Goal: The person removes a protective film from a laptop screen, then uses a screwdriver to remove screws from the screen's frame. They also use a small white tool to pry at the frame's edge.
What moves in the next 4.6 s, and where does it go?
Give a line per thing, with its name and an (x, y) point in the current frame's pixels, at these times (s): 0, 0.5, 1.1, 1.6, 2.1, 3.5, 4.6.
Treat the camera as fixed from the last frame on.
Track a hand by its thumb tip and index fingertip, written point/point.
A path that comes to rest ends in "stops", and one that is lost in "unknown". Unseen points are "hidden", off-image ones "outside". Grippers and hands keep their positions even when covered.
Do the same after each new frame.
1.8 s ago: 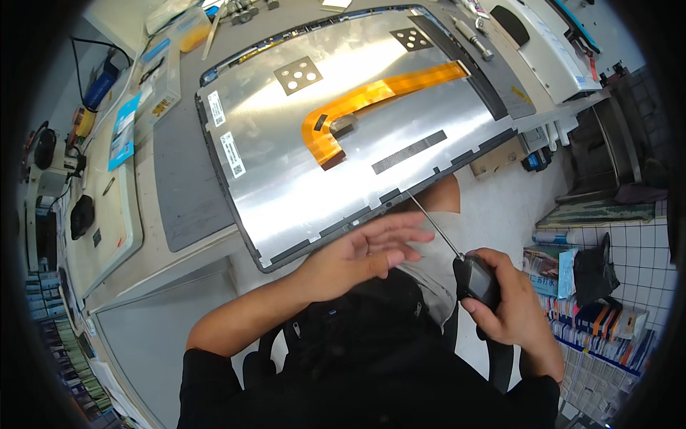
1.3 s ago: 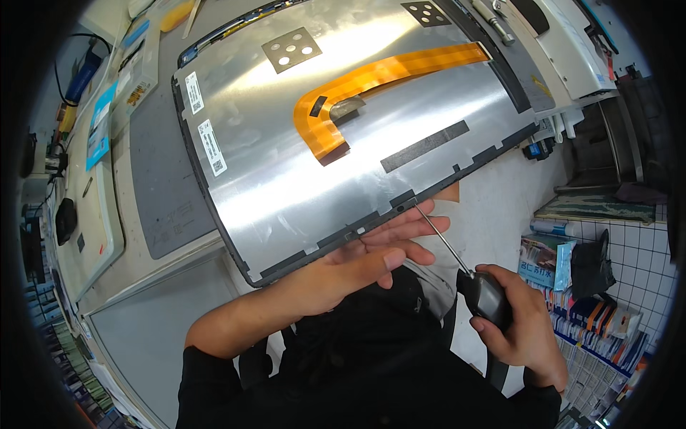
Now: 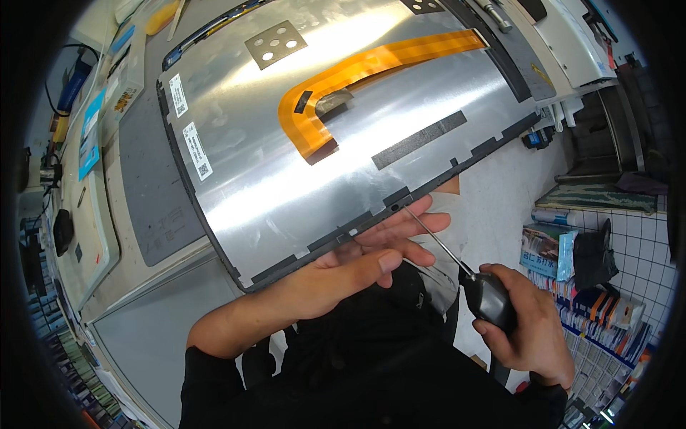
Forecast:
black electric screwdriver with long metal shaft: (489, 298) (496, 300) (495, 301) (496, 302) (490, 304) (358, 378) (360, 374)
left hand: (402, 257)/(419, 194) (400, 259)/(419, 194) (401, 258)/(419, 194) (402, 257)/(419, 196) (400, 257)/(419, 196) (358, 379)/(386, 374) (359, 373)/(389, 365)
right hand: (473, 327)/(486, 268) (484, 333)/(492, 273) (478, 328)/(495, 268) (485, 333)/(493, 276) (481, 337)/(488, 278) (419, 215)/(410, 200) (418, 228)/(400, 210)

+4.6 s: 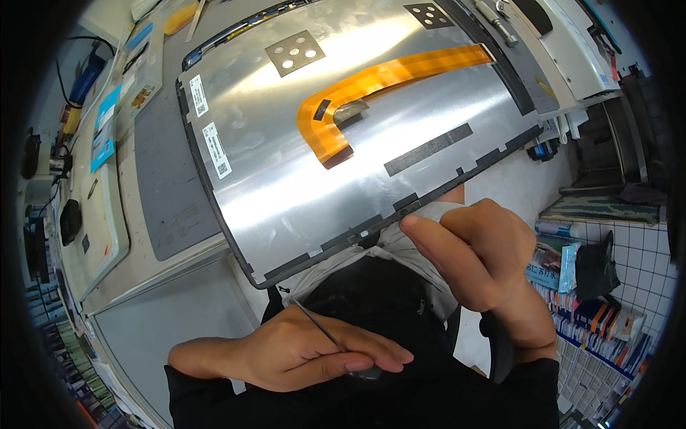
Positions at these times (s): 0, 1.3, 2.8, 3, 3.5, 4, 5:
black electric screwdriver with long metal shaft: (364, 372) (361, 370) (247, 376) (199, 360) (194, 277) (232, 356) (208, 295)
left hand: (364, 371)/(393, 364) (362, 367)/(390, 361) (191, 343)/(258, 370) (94, 287)/(124, 307) (105, 199)/(137, 204) (104, 293)/(175, 311) (119, 221)/(163, 231)
right hand: (425, 234)/(409, 216) (432, 261)/(425, 238) (431, 235)/(417, 209) (423, 228)/(409, 209) (424, 232)/(416, 208) (356, 386)/(360, 333) (407, 226)/(413, 208)

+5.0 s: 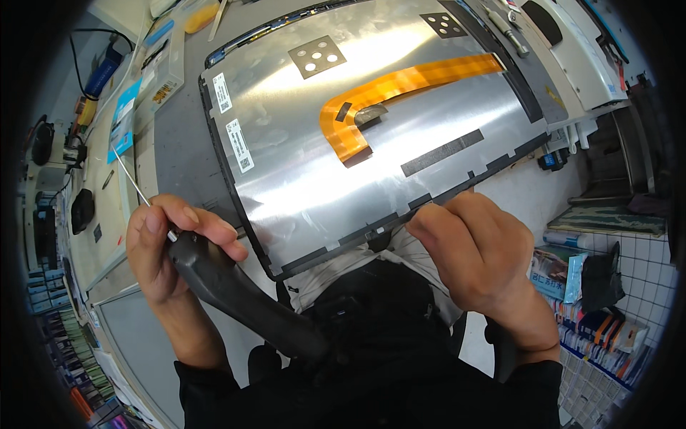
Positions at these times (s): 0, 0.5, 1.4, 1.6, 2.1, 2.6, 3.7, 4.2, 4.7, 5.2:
right hand: (420, 227)/(427, 211) (404, 267)/(420, 252) (426, 228)/(417, 215) (420, 226)/(420, 213) (420, 245)/(420, 228) (413, 290)/(410, 281) (420, 234)/(413, 215) (422, 246)/(415, 224) (416, 228)/(415, 220) (415, 258)/(414, 246)

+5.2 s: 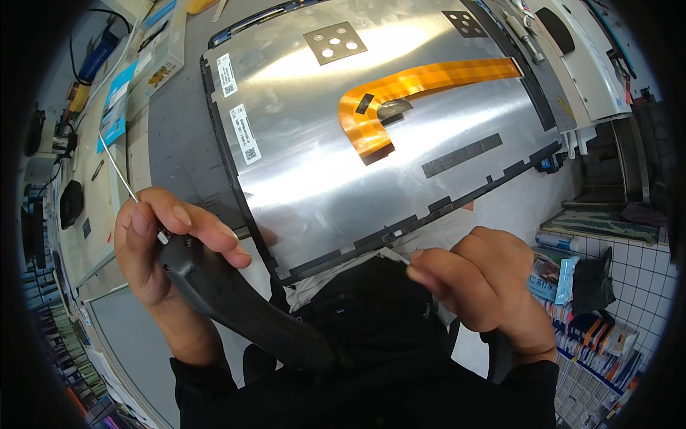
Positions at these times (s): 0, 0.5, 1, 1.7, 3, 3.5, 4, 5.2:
black electric screwdriver with long metal shaft: (222, 291) (219, 292) (219, 293) (219, 292) (220, 290) (206, 288) (223, 292) (219, 292)
left hand: (119, 205)/(173, 223) (118, 204)/(173, 222) (120, 205)/(169, 226) (120, 204)/(169, 223) (116, 203)/(171, 221) (137, 210)/(206, 224) (121, 203)/(165, 226) (121, 203)/(167, 230)
right hand: (427, 261)/(429, 250) (429, 244)/(419, 226) (431, 231)/(426, 225) (436, 245)/(429, 228) (432, 249)/(438, 268) (435, 248)/(435, 262) (420, 248)/(429, 260) (428, 241)/(440, 259)

